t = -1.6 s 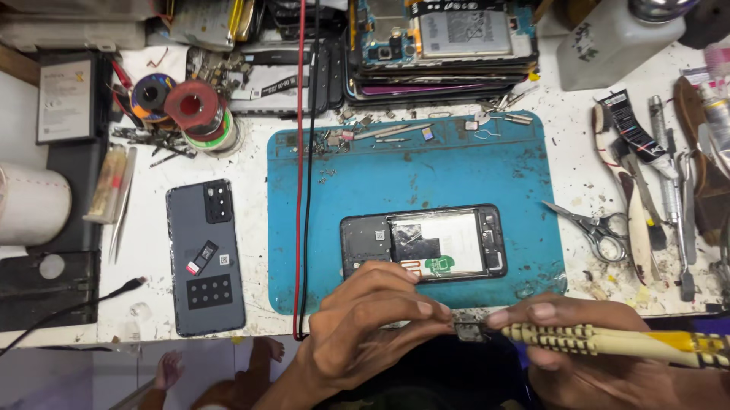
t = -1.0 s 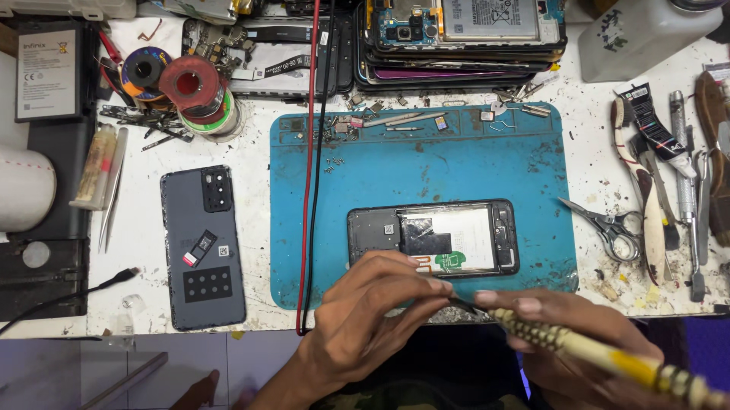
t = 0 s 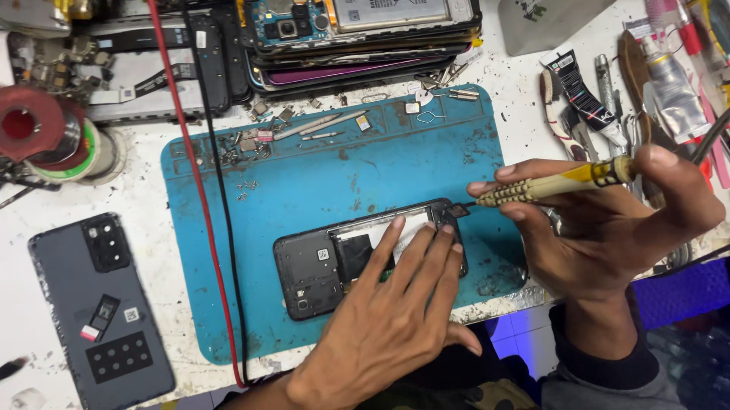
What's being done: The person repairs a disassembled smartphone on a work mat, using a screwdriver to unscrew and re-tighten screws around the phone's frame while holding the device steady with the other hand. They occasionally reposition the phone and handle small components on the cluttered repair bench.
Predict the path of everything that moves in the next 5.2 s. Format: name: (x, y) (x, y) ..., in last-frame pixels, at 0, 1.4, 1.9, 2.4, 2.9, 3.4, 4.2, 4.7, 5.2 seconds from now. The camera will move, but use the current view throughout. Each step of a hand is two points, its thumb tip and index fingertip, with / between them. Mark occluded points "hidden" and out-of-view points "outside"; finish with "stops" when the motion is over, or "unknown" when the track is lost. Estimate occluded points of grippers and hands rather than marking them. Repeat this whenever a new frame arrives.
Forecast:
cream-handled precision screwdriver: (550, 186) (538, 195) (510, 210) (507, 163) (497, 150) (487, 157) (488, 178) (515, 179) (548, 310)
left hand: (481, 347)/(446, 249) (484, 353)/(444, 259) (484, 352)/(445, 253) (488, 341)/(448, 241) (243, 220)/(214, 188) (235, 203)/(222, 191) (221, 206)/(202, 212) (323, 297)/(307, 299) (409, 345)/(378, 346)
right hand: (512, 190)/(619, 154) (496, 201)/(595, 173) (474, 221)/(549, 178) (484, 179)/(553, 121) (486, 171)/(555, 110) (461, 182)/(529, 137) (461, 193)/(540, 149) (461, 203)/(470, 170) (493, 341)/(480, 293)

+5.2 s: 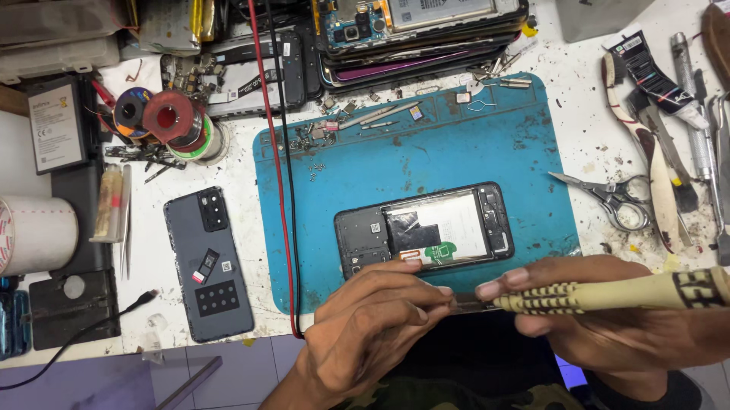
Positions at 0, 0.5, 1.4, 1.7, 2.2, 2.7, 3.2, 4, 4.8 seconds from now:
cream-handled precision screwdriver: (593, 296) (584, 306) (636, 267) (648, 291) (655, 301) (645, 296) (630, 287) (583, 244) (563, 241)
left hand: (448, 314)/(418, 306) (449, 304)/(420, 296) (482, 277)/(466, 228) (505, 324)/(496, 254) (502, 323)/(495, 254) (500, 324)/(497, 255) (501, 321)/(497, 250) (359, 220)/(338, 181) (309, 186)/(297, 184)
right hand: (534, 323)/(522, 276) (521, 336)/(490, 282) (649, 278)/(578, 256) (643, 296)/(598, 266) outside/(591, 274) outside/(580, 274) outside/(581, 265) (570, 263)/(635, 225) (541, 275)/(624, 239)

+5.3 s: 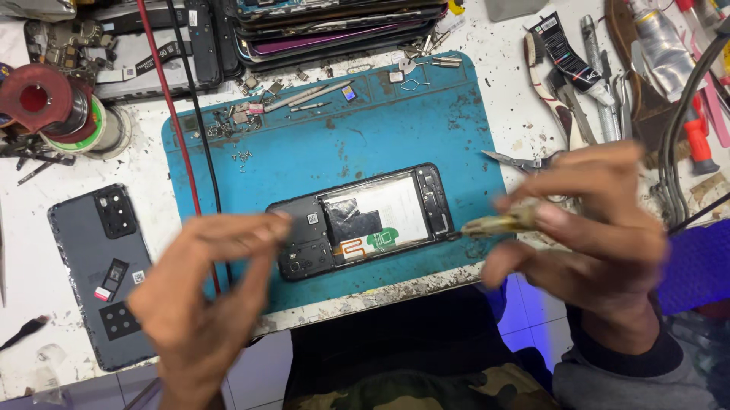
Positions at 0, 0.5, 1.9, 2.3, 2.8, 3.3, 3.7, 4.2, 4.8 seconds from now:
cream-handled precision screwdriver: (502, 223) (508, 229) (553, 281) (556, 284) (550, 202) (538, 237) (530, 238) (506, 240) (483, 215)
left hand: (273, 235)/(255, 242) (407, 277)/(396, 266) (419, 293)/(396, 281) (426, 292)/(396, 272) (458, 310)/(432, 257) (453, 297)/(425, 239) (452, 298)/(426, 240) (448, 298)/(419, 220) (252, 177)/(236, 168)
right hand: (480, 271)/(546, 211) (480, 264)/(551, 212) (497, 320)/(485, 278) (516, 310)/(491, 270) (519, 233)/(520, 201) (595, 214)/(490, 237) (601, 225)/(489, 227) (470, 241)/(498, 231) (472, 238)/(515, 197)

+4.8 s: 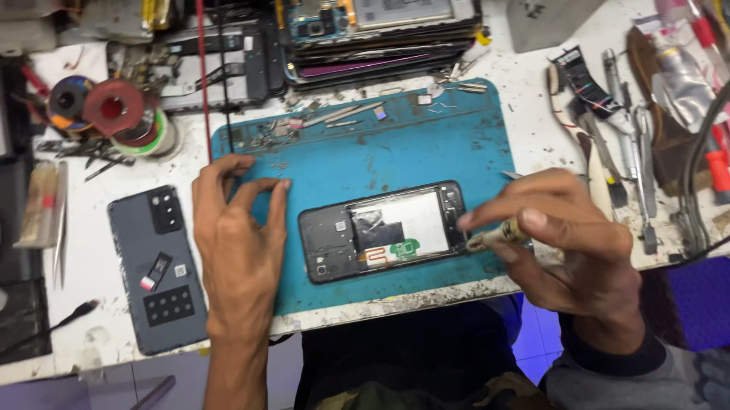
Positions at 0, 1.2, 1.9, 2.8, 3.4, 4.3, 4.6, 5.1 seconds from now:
cream-handled precision screwdriver: (498, 235) (515, 252) (511, 260) (594, 274) (560, 278) (525, 289) (556, 247) (554, 210)
left hand: (283, 190)/(270, 181) (288, 211)/(268, 211) (424, 281)/(399, 267) (430, 294)/(413, 283) (429, 293)/(417, 277) (420, 279)/(409, 267) (436, 281)/(406, 240) (470, 342)/(441, 255)
right hand: (488, 257)/(530, 219) (489, 268)/(540, 231) (479, 294)/(543, 258) (544, 282)/(537, 240) (685, 261)/(519, 259) (623, 309)/(491, 260) (565, 268)/(530, 190) (520, 241)/(513, 195)

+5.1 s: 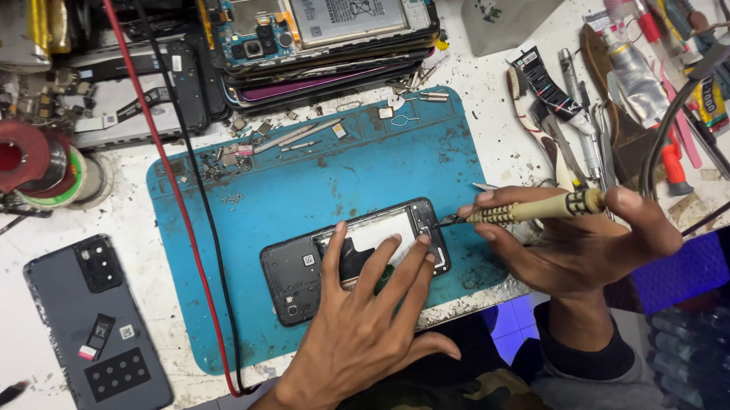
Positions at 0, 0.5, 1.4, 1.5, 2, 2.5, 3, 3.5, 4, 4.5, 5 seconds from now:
cream-handled precision screwdriver: (527, 211) (518, 222) (496, 183) (498, 190) (495, 174) (470, 181) (484, 197) (485, 188) (554, 232) (547, 273) (529, 276)
left hand: (457, 357)/(420, 269) (459, 359)/(419, 272) (438, 307)/(407, 243) (358, 255)/(337, 226) (260, 204)/(243, 196) (243, 213)/(228, 203) (240, 231)/(228, 228) (285, 257)/(264, 249) (403, 313)/(375, 314) (418, 319)/(403, 309) (410, 304)/(402, 297)
right hand: (496, 244)/(486, 197) (495, 233)/(572, 219) (478, 199)/(555, 156) (481, 195)/(544, 156) (475, 188)/(539, 151) (461, 186)/(501, 170) (439, 221)/(527, 167) (446, 201)/(522, 156) (657, 202)/(555, 224) (506, 299)/(608, 241) (606, 269)/(474, 271)

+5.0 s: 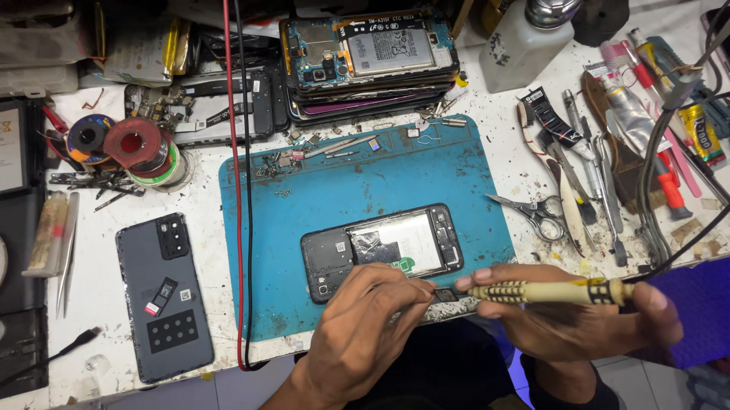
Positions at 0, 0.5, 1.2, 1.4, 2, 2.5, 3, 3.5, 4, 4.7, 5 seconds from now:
cream-handled precision screwdriver: (542, 292) (525, 265) (544, 234) (543, 239) (539, 247) (510, 228) (490, 208) (495, 213) (496, 217) (483, 216) (478, 218)
left hand: (428, 304)/(421, 291) (430, 279)/(427, 262) (477, 336)/(460, 278) (474, 338)/(454, 280) (474, 344)/(454, 288) (468, 345)/(447, 279) (462, 334)/(444, 274) (288, 207)/(273, 189) (283, 203)/(273, 198) (273, 214)/(265, 205) (277, 215)/(261, 205)
right hand: (614, 285)/(490, 286) (598, 262)/(466, 256) (515, 236)/(611, 222) (518, 247)/(612, 241) (510, 253)/(592, 255) (501, 236)/(564, 211) (495, 217)/(533, 178) (475, 240)/(522, 193) (462, 237)/(518, 175) (471, 240)/(505, 201) (467, 253)/(498, 206)

